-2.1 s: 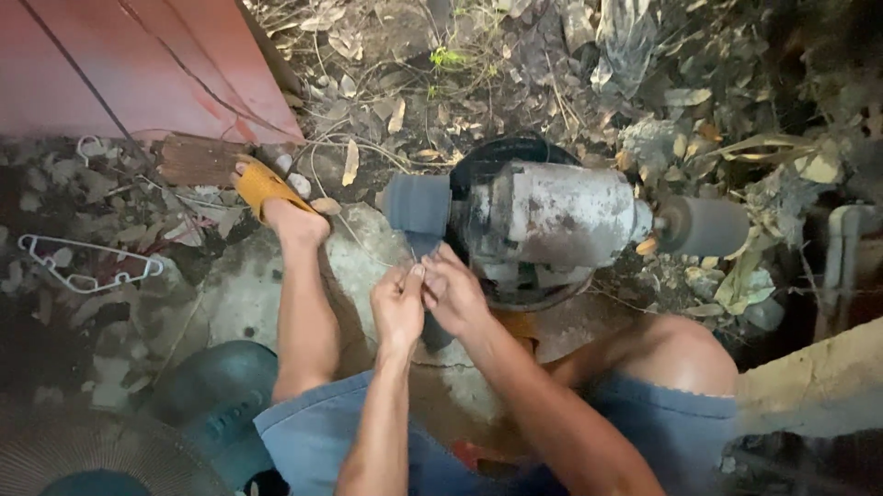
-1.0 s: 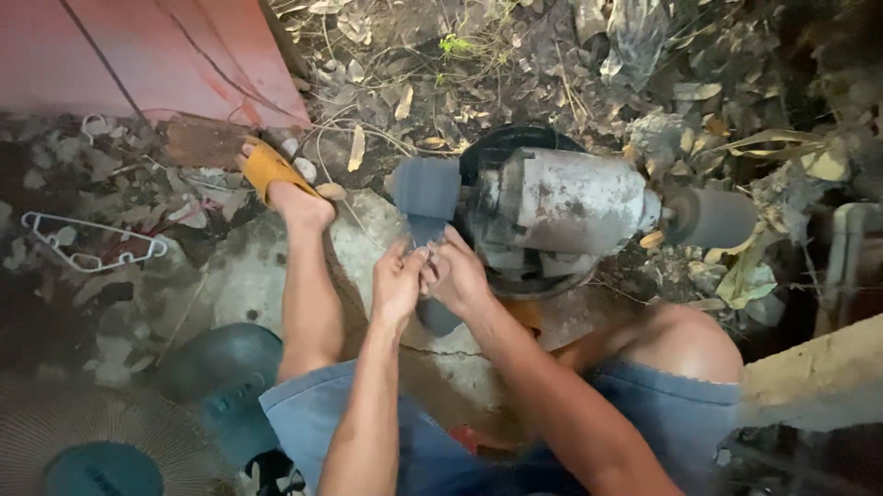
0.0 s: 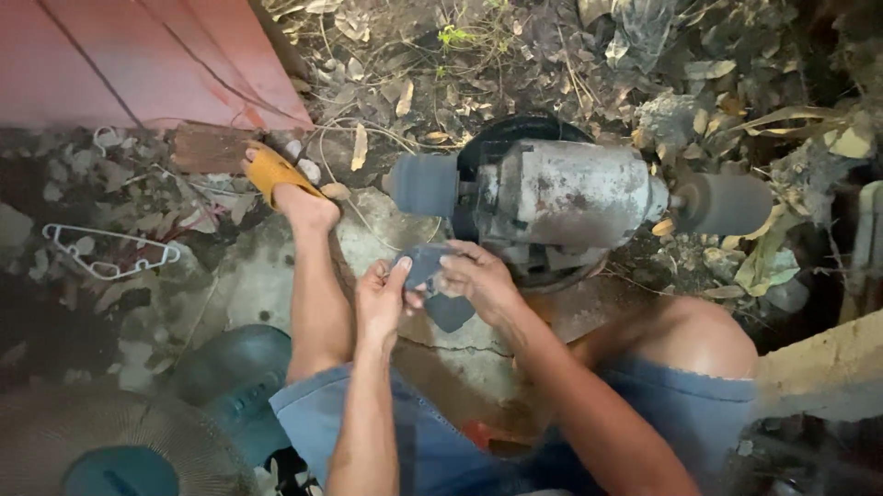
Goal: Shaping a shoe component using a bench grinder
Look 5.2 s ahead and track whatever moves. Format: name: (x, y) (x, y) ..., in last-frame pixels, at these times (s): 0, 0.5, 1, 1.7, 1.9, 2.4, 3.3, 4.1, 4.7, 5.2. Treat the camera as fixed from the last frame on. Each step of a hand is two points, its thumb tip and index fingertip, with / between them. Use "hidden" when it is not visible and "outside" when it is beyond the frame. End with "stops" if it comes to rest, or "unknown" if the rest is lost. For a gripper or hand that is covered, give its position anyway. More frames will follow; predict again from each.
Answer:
dark leaf-shaped rubber sole piece: (424, 265) (441, 226) (427, 234) (439, 225) (424, 233) (418, 235) (424, 239) (427, 226) (430, 236) (433, 249)
left hand: (409, 262)/(407, 275) (429, 233)/(439, 242) (423, 252)/(423, 248) (432, 240)/(438, 238) (423, 249)/(428, 246) (412, 256)/(407, 242) (420, 264)/(424, 259) (425, 236)/(423, 244) (426, 255)/(429, 255) (426, 273)/(430, 271)
right hand: (446, 261)/(445, 245) (459, 228)/(467, 235) (444, 238)/(450, 240) (452, 230)/(456, 224) (442, 234)/(445, 222) (432, 242)/(432, 227) (442, 244)/(445, 236) (431, 238)/(444, 233) (437, 249)/(437, 223) (436, 257)/(438, 223)

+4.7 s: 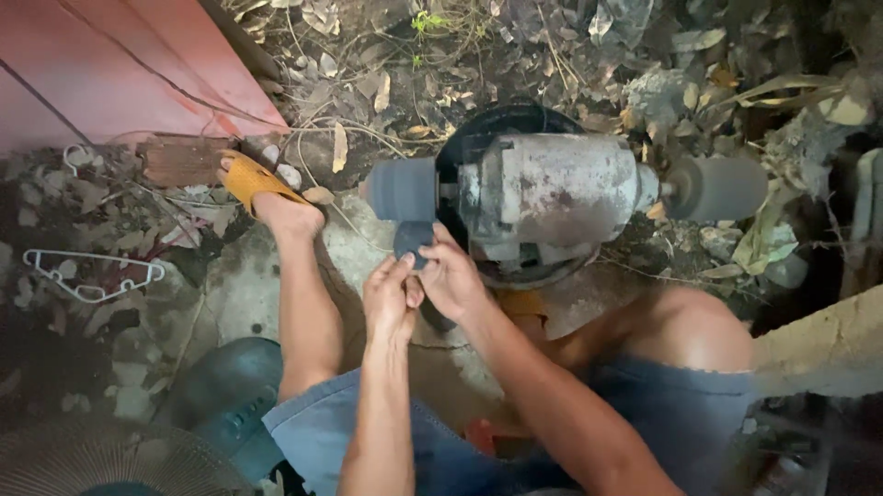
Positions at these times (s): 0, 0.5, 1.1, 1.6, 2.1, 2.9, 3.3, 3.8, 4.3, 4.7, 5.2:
dark leaf-shaped rubber sole piece: (413, 241) (416, 255) (422, 233) (418, 239) (403, 293) (431, 242) (437, 240) (423, 243) (402, 247) (408, 246) (427, 238)
left hand: (410, 261)/(413, 261) (411, 280)/(416, 277) (418, 238)/(424, 246) (412, 263)/(417, 274) (372, 320)/(387, 303) (413, 243)/(419, 255) (418, 237)/(423, 245) (407, 247)/(414, 256) (393, 261)/(399, 258) (387, 260)/(397, 262) (412, 243)/(416, 252)
right hand: (421, 255)/(419, 228) (419, 264)/(419, 228) (428, 234)/(436, 223) (424, 256)/(420, 216) (420, 280)/(423, 275) (453, 233)/(455, 241) (455, 234)/(457, 242) (442, 231)/(444, 235) (420, 229)/(427, 234) (429, 231)/(429, 231) (445, 231)/(448, 234)

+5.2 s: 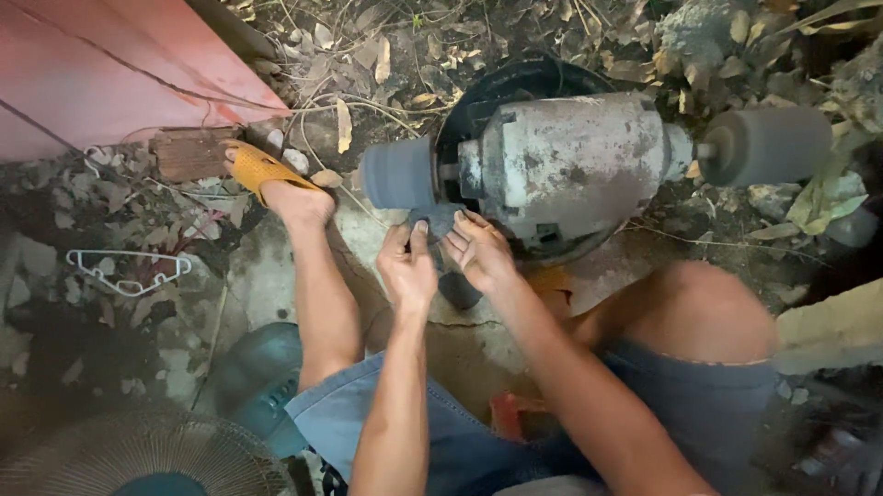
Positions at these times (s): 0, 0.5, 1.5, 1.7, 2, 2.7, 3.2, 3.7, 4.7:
dark leaf-shaped rubber sole piece: (436, 220) (404, 236) (444, 223) (448, 218) (450, 216) (432, 224) (419, 231) stops
left hand: (418, 228)/(424, 237) (389, 256)/(397, 252) (419, 225)/(425, 244) (422, 213)/(428, 230) (426, 210)/(430, 224) (418, 227)/(426, 241) (410, 250)/(413, 244) stops
right hand: (455, 210)/(459, 213) (421, 219)/(425, 216) (462, 221)/(463, 221) (460, 219)/(462, 219) (462, 218)/(463, 220) (446, 213)/(447, 211) (430, 215)/(432, 213) (438, 222)/(439, 222) (433, 220)/(433, 218)

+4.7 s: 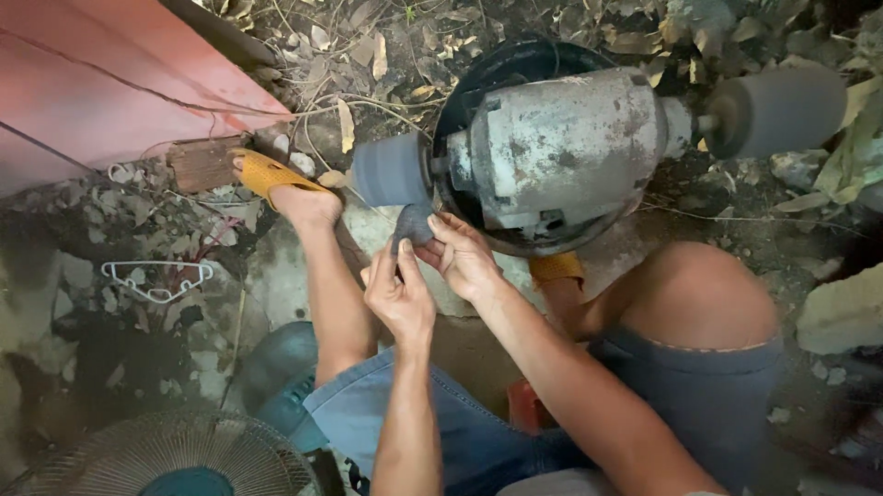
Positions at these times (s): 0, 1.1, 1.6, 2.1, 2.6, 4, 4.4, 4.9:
dark leaf-shaped rubber sole piece: (413, 227) (414, 250) (425, 238) (427, 234) (424, 231) (430, 228) (447, 212) (377, 274)
left hand: (403, 246)/(403, 236) (402, 240)/(400, 233) (411, 222)/(414, 216) (411, 222)/(417, 221) (407, 224)/(413, 215) (409, 237)/(415, 243) (425, 212)/(431, 223) (359, 295)/(362, 290)
right hand: (427, 216)/(428, 214) (418, 227)/(413, 221) (429, 209)/(431, 202) (429, 208)/(429, 203) (424, 209)/(426, 204) (442, 221)/(445, 217) (460, 201)/(464, 206) (407, 256)/(408, 248)

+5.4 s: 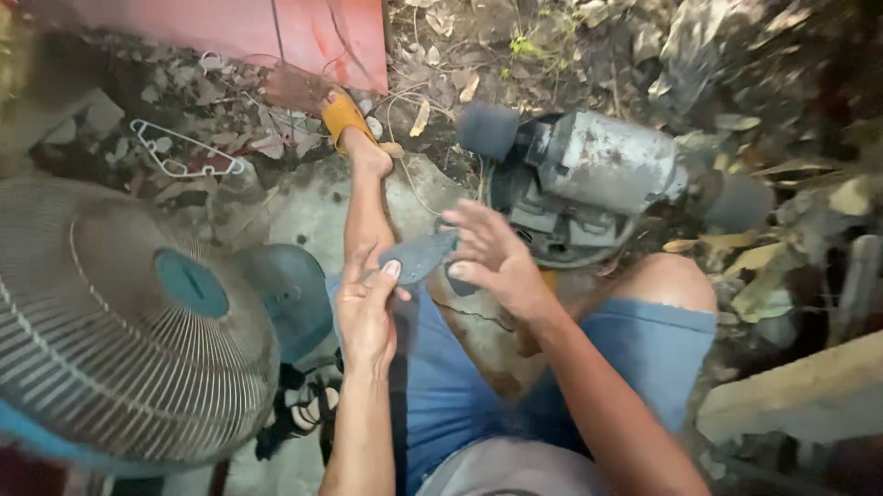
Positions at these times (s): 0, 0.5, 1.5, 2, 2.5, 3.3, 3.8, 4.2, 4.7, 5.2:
dark leaf-shaped rubber sole piece: (417, 258) (433, 340) (321, 228) (324, 244) (329, 221) stops
dark leaf-shaped rubber sole piece: hidden (447, 234) (447, 234) (447, 234) (438, 228) (453, 216) (480, 167) (475, 175) (483, 165) (488, 163)
left hand: (395, 268)/(375, 245) (406, 360)/(408, 359) (316, 245)/(308, 243) (321, 253)/(321, 259) (334, 236)/(333, 240) (444, 225)/(447, 229) (472, 177)/(474, 185) (471, 179)/(472, 184) (479, 179)/(475, 186) (487, 169)/(479, 185)
right hand: (449, 267)/(464, 205) (437, 324)/(439, 305) (471, 271)/(477, 275) (462, 251)/(468, 251) (442, 239)/(451, 234) (462, 213)/(463, 208) (481, 175)/(486, 163) (478, 178)/(488, 171) (489, 172)/(495, 161) (500, 171)/(500, 173)

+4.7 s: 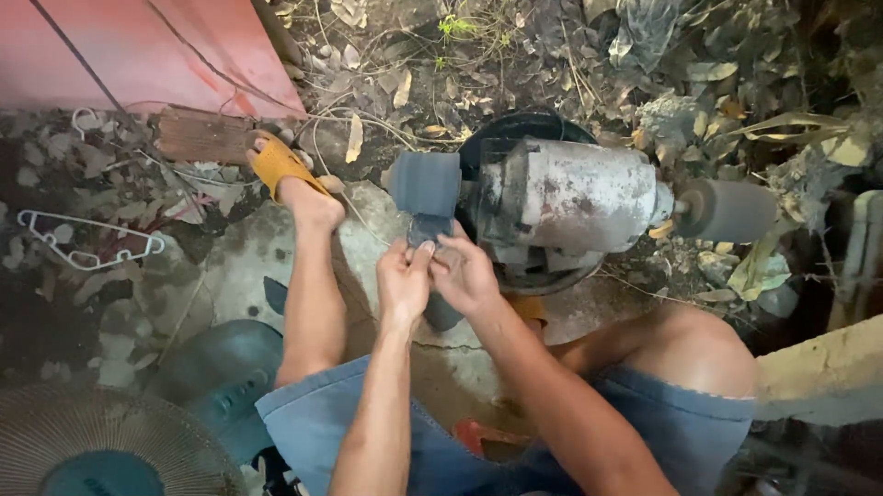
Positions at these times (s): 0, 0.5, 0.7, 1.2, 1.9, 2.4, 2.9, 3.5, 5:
dark leaf-shaped rubber sole piece: (429, 231) (435, 226) (437, 222) (418, 231) (424, 249) (412, 304) (440, 256) (458, 235) (412, 252)
left hand: (429, 250)/(426, 263) (436, 233)/(431, 254) (434, 231)/(432, 247) (415, 248)/(419, 251) (420, 272)/(428, 279) (399, 303)/(366, 272) (420, 255)/(419, 256) (438, 242)/(436, 233) (411, 270)/(412, 266)
right hand: (439, 237)/(443, 216) (451, 231)/(453, 234) (449, 237)/(456, 227) (429, 244)/(444, 235) (430, 253)/(443, 223) (415, 307)/(404, 292) (457, 252)/(457, 251) (470, 236)/(477, 235) (429, 246)/(431, 239)

